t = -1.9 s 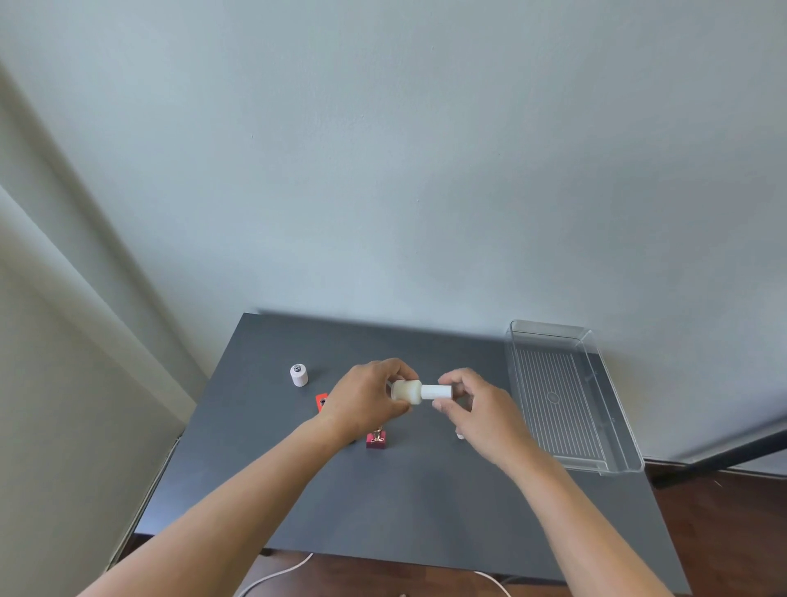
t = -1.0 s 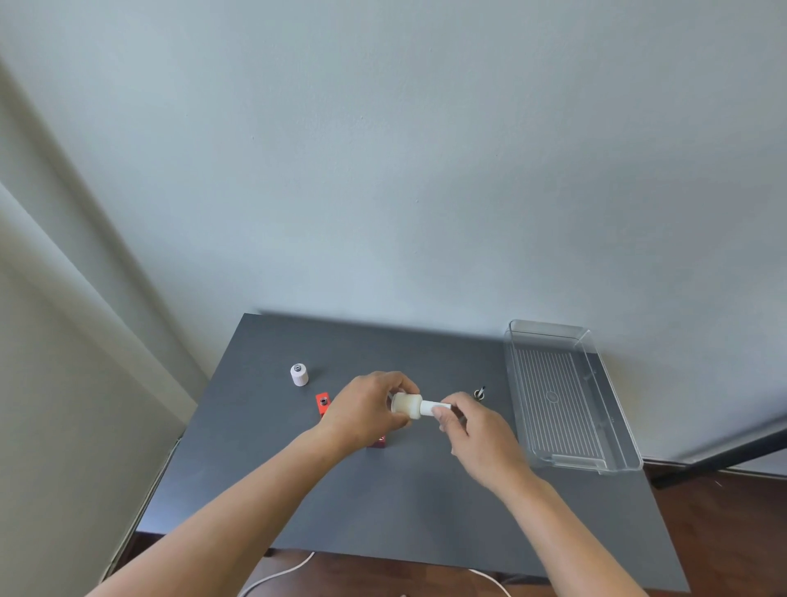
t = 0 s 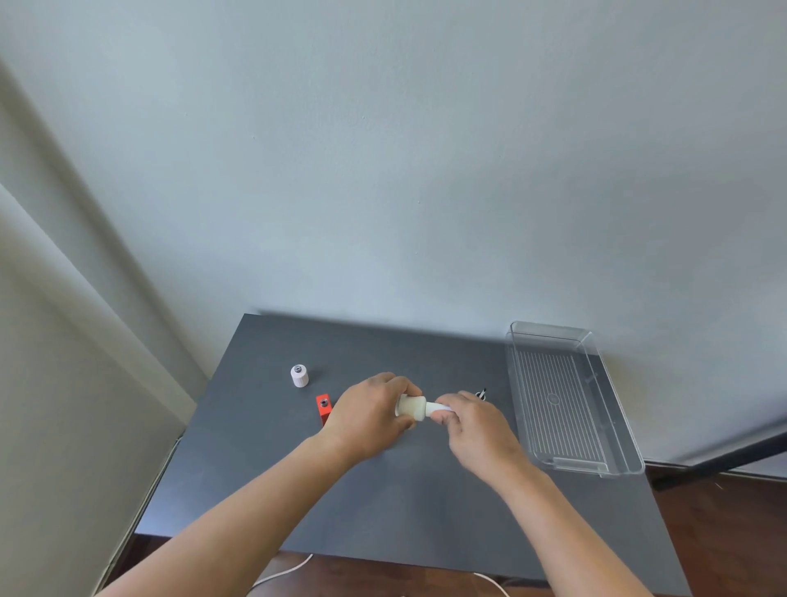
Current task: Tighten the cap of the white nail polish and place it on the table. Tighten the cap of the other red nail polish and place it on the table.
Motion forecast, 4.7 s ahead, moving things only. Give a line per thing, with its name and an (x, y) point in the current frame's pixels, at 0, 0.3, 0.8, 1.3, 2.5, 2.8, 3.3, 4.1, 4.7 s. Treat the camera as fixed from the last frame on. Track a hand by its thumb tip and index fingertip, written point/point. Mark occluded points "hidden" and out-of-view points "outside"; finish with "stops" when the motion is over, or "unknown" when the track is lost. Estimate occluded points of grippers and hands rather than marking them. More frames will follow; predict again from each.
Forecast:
white nail polish bottle: (416, 407) (417, 410) (417, 399) (387, 360) (369, 384) stops
bright red nail polish bottle: (323, 407) (323, 407) (323, 407) (323, 407) (323, 407) (323, 407) (326, 402) (331, 367) (343, 374)
gold nail polish brush cap: (481, 395) (481, 395) (481, 395) (481, 395) (482, 385) (475, 362) (438, 364) (408, 361) (402, 382)
left hand: (412, 414)/(417, 394) (414, 411)/(417, 394) (417, 403)/(420, 386) (388, 373)/(388, 359) (365, 391)/(370, 376) (349, 383)/(358, 361) (330, 418)/(328, 387) (341, 381)/(339, 358) (356, 389)/(359, 358)
right hand: (437, 408)/(431, 409) (439, 408)/(432, 410) (434, 403)/(432, 398) (498, 398)/(496, 389) (471, 396)/(475, 394) (467, 368)/(473, 377) (435, 368)/(440, 370) (411, 374)/(416, 361) (402, 387)/(400, 375)

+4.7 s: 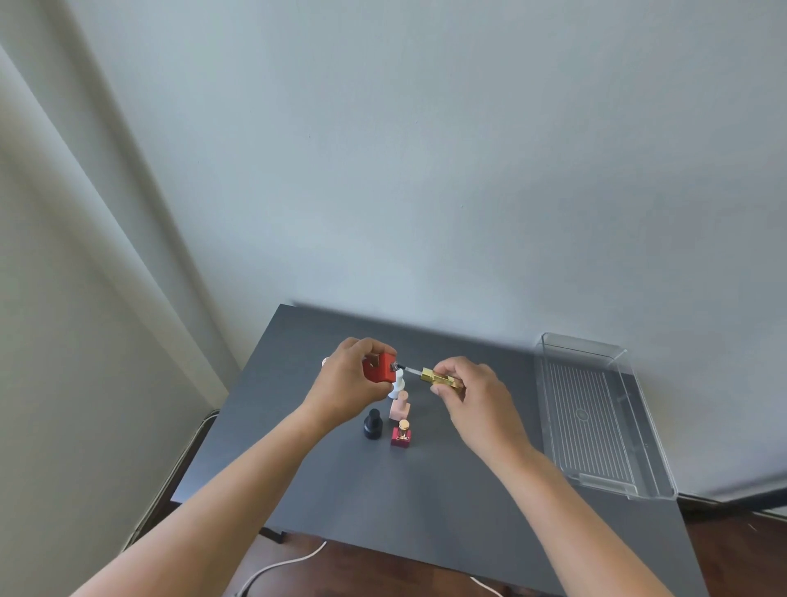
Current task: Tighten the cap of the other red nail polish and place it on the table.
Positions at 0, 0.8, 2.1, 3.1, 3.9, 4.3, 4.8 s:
bright red nail polish bottle: (381, 367) (387, 378) (403, 379) (405, 381) (408, 382) (411, 385) (412, 389)
left hand: (388, 384)/(394, 354) (395, 393)/(404, 365) (417, 400)/(423, 369) (414, 396)/(424, 366) (415, 394)/(422, 369) stops
right hand: (434, 386)/(433, 374) (443, 386)/(428, 364) (447, 355)/(452, 401) (440, 391)/(442, 373) (443, 392)/(443, 379) (449, 385)/(445, 387) (442, 384)/(438, 371)

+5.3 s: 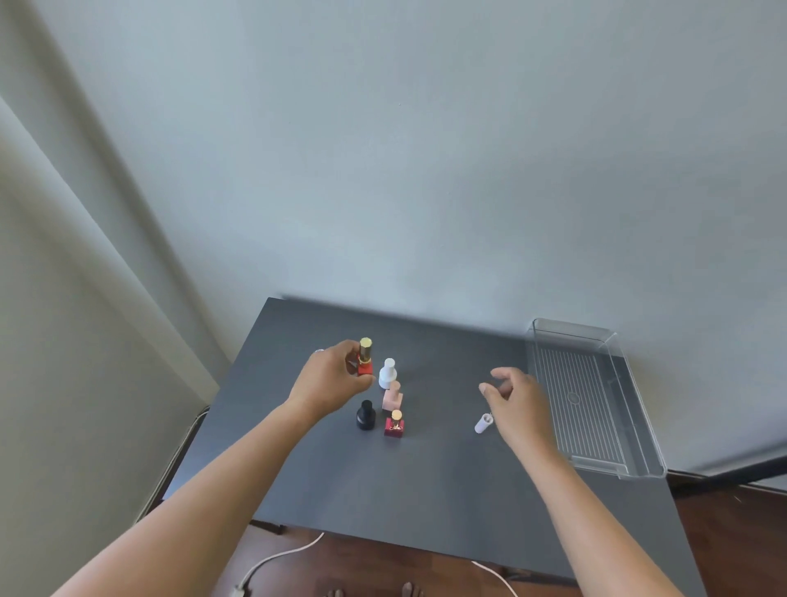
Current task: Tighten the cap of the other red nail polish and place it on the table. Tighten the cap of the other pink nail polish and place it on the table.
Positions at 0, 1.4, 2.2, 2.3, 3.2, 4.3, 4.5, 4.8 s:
bright red nail polish bottle: (365, 368) (364, 395) stops
gold nail polish brush cap: (365, 350) (366, 377) (366, 377) (366, 377) (366, 377) hidden hidden hidden
round pale pink nail polish bottle: (320, 360) (320, 360) (319, 357) (321, 354) (356, 337) (379, 347) stops
pale lilac nail polish brush cap: (483, 423) (457, 390) (432, 368) (430, 366) (412, 348) (409, 343) (415, 344) (418, 344)
left hand: (367, 378)/(366, 363) (347, 394)/(359, 372) (329, 365)/(325, 358) (332, 360)/(327, 354) (363, 341)/(369, 324) (377, 362)/(382, 342) (381, 361)/(385, 342) (384, 360)/(387, 344)
right hand: (486, 385)/(492, 375) (450, 396)/(458, 398) (428, 378)/(429, 377) (427, 376)/(427, 374) (415, 354)/(409, 345) (425, 334)/(423, 346) (429, 322)/(434, 361) (435, 318)/(430, 366)

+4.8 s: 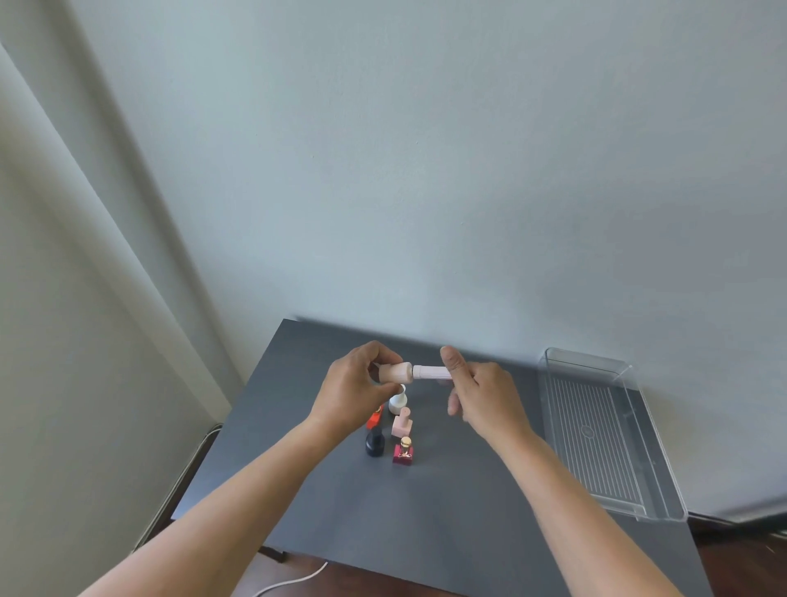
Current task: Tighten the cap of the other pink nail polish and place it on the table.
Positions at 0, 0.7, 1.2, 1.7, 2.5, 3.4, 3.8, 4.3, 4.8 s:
round pale pink nail polish bottle: (396, 373) (396, 369) (398, 371) (402, 373) (401, 375) (402, 378) (401, 386) (397, 380) (370, 389)
pale lilac nail polish brush cap: (430, 372) (425, 370) (434, 371) (438, 374) (434, 375) (431, 382) (428, 388) (427, 383) (381, 370)
left hand: (397, 386)/(399, 370) (396, 382)/(400, 365) (398, 384)/(402, 367) (402, 385)/(406, 371) (400, 388)/(405, 372) (401, 387)/(410, 361) (396, 390)/(405, 371) (392, 387)/(405, 364) (379, 394)/(371, 383)
right hand: (447, 347)/(442, 394) (433, 355)/(430, 373) (441, 365)/(442, 374) (437, 367)/(436, 358) (448, 357)/(446, 387) (435, 385)/(431, 378) (437, 387)/(430, 395) (429, 382)/(418, 385) (423, 397)/(419, 393)

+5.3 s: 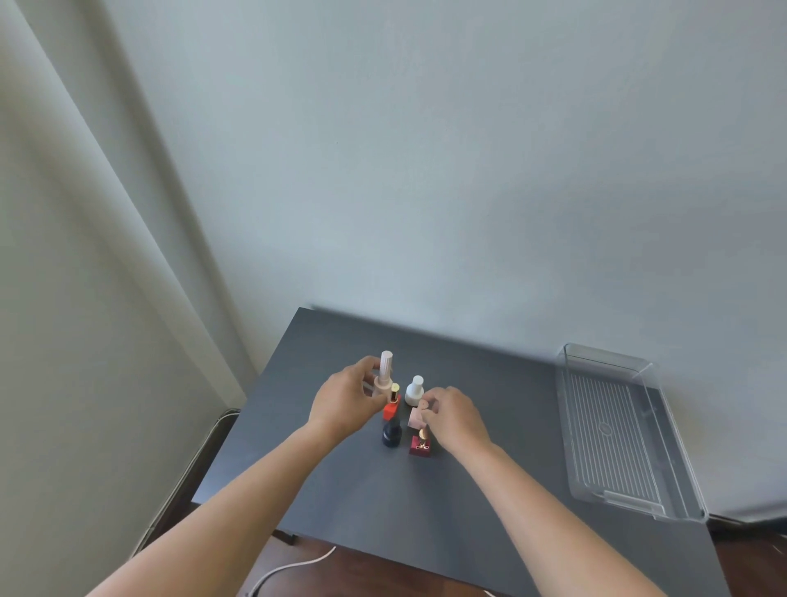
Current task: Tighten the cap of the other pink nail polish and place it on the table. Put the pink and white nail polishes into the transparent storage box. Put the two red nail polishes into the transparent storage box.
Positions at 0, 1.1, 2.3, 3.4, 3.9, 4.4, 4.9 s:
round pale pink nail polish bottle: (382, 385) (483, 394) (622, 370) stops
pale lilac nail polish brush cap: (386, 363) (484, 367) (627, 359) stops
square pink nail polish bottle: (418, 416) (528, 401) (634, 378) (629, 377) (634, 373) stops
left hand: (388, 390)/(387, 375) (486, 393)/(491, 387) (626, 360)/(619, 366) (615, 365)/(617, 359) (548, 362)/(552, 361) (389, 372)/(398, 369) (400, 406)/(400, 383)
right hand: (427, 409)/(419, 408) (554, 397)/(550, 394) (659, 372)/(653, 371) (664, 359)/(663, 350) (593, 371)/(584, 363) (458, 394)/(452, 390) (423, 438)/(423, 422)

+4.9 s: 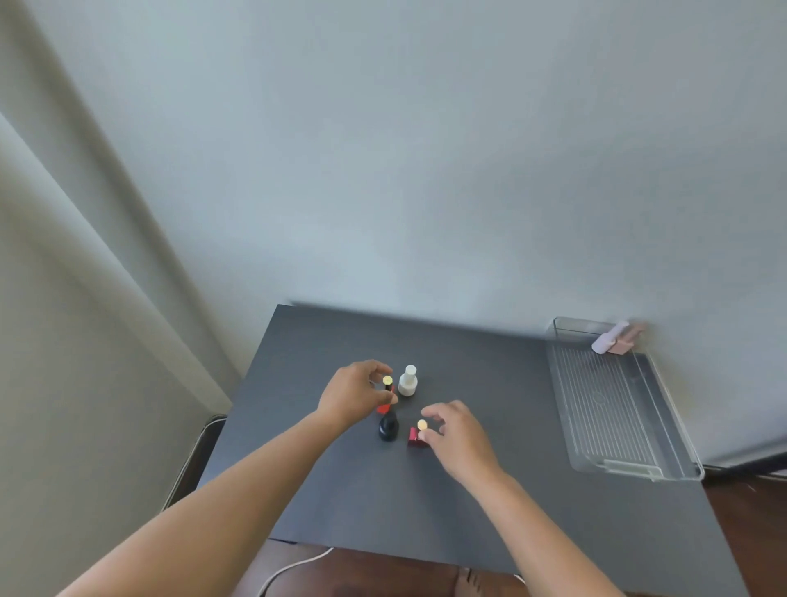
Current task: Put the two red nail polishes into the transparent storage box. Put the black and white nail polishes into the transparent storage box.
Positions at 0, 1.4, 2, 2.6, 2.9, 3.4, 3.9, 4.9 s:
bright red nail polish bottle: (385, 405) (550, 345) (571, 337) (564, 338) (565, 338) (566, 338) (559, 337) (559, 337)
gold nail polish brush cap: (387, 385) (546, 323) (576, 320) stops
dark red nail polish bottle: (418, 434) (592, 351) (605, 334) (600, 332) (597, 332) (597, 332) (594, 334) (588, 338)
left hand: (394, 399)/(392, 375) (554, 331)/(556, 320) (578, 325)/(586, 317) (572, 323)/(579, 318) (574, 321)/(578, 312) (575, 317)/(575, 303) (538, 324)/(546, 323) (391, 428)/(391, 400)
right hand: (421, 429)/(419, 413) (607, 348)/(601, 339) (608, 334)/(602, 326) (599, 331)/(592, 325) (598, 330)/(591, 324) (598, 333)/(596, 319) (591, 332)/(586, 323) (415, 377)/(411, 355)

